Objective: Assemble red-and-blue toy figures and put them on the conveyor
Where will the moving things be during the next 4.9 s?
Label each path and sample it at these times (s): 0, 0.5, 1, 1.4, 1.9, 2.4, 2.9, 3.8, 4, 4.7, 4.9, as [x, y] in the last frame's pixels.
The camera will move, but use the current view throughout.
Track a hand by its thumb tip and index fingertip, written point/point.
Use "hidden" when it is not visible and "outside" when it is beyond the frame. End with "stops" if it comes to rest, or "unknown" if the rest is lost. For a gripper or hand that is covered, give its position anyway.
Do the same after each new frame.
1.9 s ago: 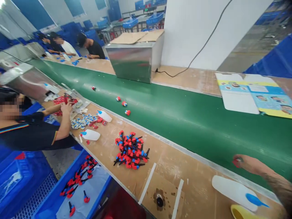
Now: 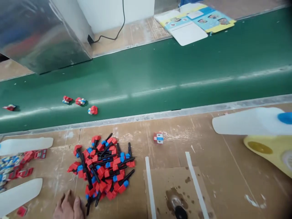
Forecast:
red-and-blue toy torso: [159, 139] [159, 139] [159, 139] [173, 155] [205, 190] outside outside outside [117, 138] [131, 128] [209, 156]
red-and-blue toy torso: [93, 111] [93, 111] [93, 111] [93, 111] [93, 111] [93, 111] [93, 111] [93, 111] [93, 111] [159, 119] [165, 126]
red toy arm with black gun: hidden hidden hidden hidden hidden hidden hidden outside [105, 142] [130, 125] [207, 147]
left hand: [75, 190]/[68, 186] [73, 196]/[68, 189] [117, 189]/[120, 180] [114, 192]/[120, 173] outside outside outside/[170, 199] [153, 188]/[134, 159] [128, 128]/[114, 112] [132, 121]/[126, 107] [129, 156]/[131, 143]

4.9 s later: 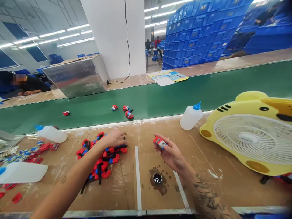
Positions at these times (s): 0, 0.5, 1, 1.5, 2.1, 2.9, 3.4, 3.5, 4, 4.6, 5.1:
red-and-blue toy torso: [159, 143] [169, 167] [166, 167] [172, 166] [172, 172] [158, 162] [134, 118] [133, 115] [134, 115] [140, 111] [140, 111]
red-and-blue toy torso: [125, 109] [125, 109] [125, 109] [125, 109] [125, 109] [125, 109] [125, 109] [148, 103] [147, 103] [174, 162] [193, 177]
red toy arm with black gun: hidden [131, 147] [132, 146] [136, 163] [156, 186] [149, 157] [131, 114] [133, 109] [134, 111] [140, 109] [140, 109]
red toy arm with black gun: hidden hidden hidden hidden hidden hidden hidden hidden hidden [117, 153] [140, 159]
left hand: [125, 142]/[127, 135] [126, 154]/[134, 151] [134, 151]/[134, 150] [141, 170]/[143, 158] [151, 183]/[169, 194] [152, 164]/[150, 151] [139, 119]/[132, 111] [135, 117]/[133, 109] [137, 117]/[132, 109] [112, 155]/[117, 150] [138, 155]/[137, 153]
right hand: [163, 146]/[156, 135] [191, 191]/[171, 162] [179, 191]/[172, 165] [180, 176]/[177, 159] [184, 184]/[182, 166] [158, 171]/[162, 156] [142, 119]/[145, 115] [148, 107]/[149, 106] [147, 109]/[148, 102] [170, 157]/[167, 142] [185, 170]/[177, 161]

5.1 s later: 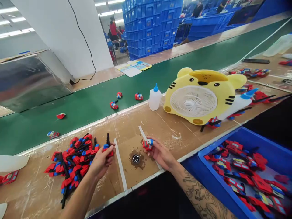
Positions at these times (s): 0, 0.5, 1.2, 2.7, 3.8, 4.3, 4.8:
red-and-blue toy torso: [148, 144] [154, 142] [134, 146] [110, 106] [132, 96] stops
red-and-blue toy torso: [119, 96] [119, 96] [119, 96] [126, 105] [147, 148] [150, 147] [150, 149]
red toy arm with black gun: [108, 148] [139, 158] [124, 146] [109, 103] [133, 93] stops
red toy arm with black gun: hidden hidden hidden hidden [113, 153] [108, 154] [134, 170]
left hand: [113, 146]/[114, 145] [130, 166]/[142, 165] [126, 153]/[126, 144] [118, 109]/[110, 100] [111, 162]/[119, 159] [109, 155]/[111, 151] [131, 164]/[142, 165]
right hand: [153, 143]/[147, 138] [155, 147]/[151, 139] [137, 159]/[135, 143] [124, 106]/[121, 98] [150, 158]/[142, 139] [152, 153]/[150, 139] [153, 153]/[152, 140]

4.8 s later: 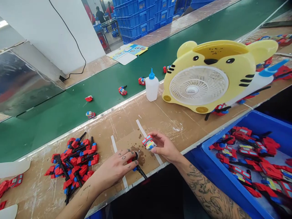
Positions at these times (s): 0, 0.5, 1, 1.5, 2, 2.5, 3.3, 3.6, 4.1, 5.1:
red-and-blue toy torso: [149, 143] [143, 146] [128, 137] [130, 107] [131, 89] stops
red-and-blue toy torso: [91, 114] [91, 114] [91, 114] [91, 114] [89, 101] [121, 137] [153, 143] [153, 143] [146, 143] hidden
red toy arm with black gun: [134, 165] [125, 150] [119, 134] [126, 105] [131, 87] stops
red toy arm with black gun: hidden hidden hidden hidden hidden [51, 144] [124, 163] [134, 163] [126, 150] hidden
left hand: [128, 164]/[140, 164] [124, 155]/[123, 145] [125, 139]/[117, 130] unknown
right hand: [151, 151]/[149, 136] [143, 158]/[142, 140] [125, 142]/[120, 131] [106, 102]/[104, 98] [96, 105]/[95, 103] [132, 132]/[121, 126] [153, 151]/[152, 136] [151, 150]/[151, 137] [146, 154]/[147, 136] [119, 88]/[118, 86]

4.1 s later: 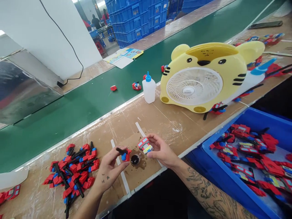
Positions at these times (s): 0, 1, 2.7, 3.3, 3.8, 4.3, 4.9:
red-and-blue toy torso: [146, 146] hidden [120, 93] stops
red-and-blue toy torso: [114, 88] [114, 88] [145, 130] [144, 128] [145, 130] [144, 143] [127, 147]
red toy arm with black gun: [125, 155] hidden [120, 91] stops
red toy arm with black gun: hidden hidden [88, 150] [108, 153] [133, 167] [128, 160] [118, 146]
right hand: [147, 157]/[147, 139] [117, 91]/[116, 89] [143, 132]/[141, 126] [149, 129]/[143, 125] [149, 131]/[144, 126] [145, 153]/[143, 135] [127, 156]/[125, 140]

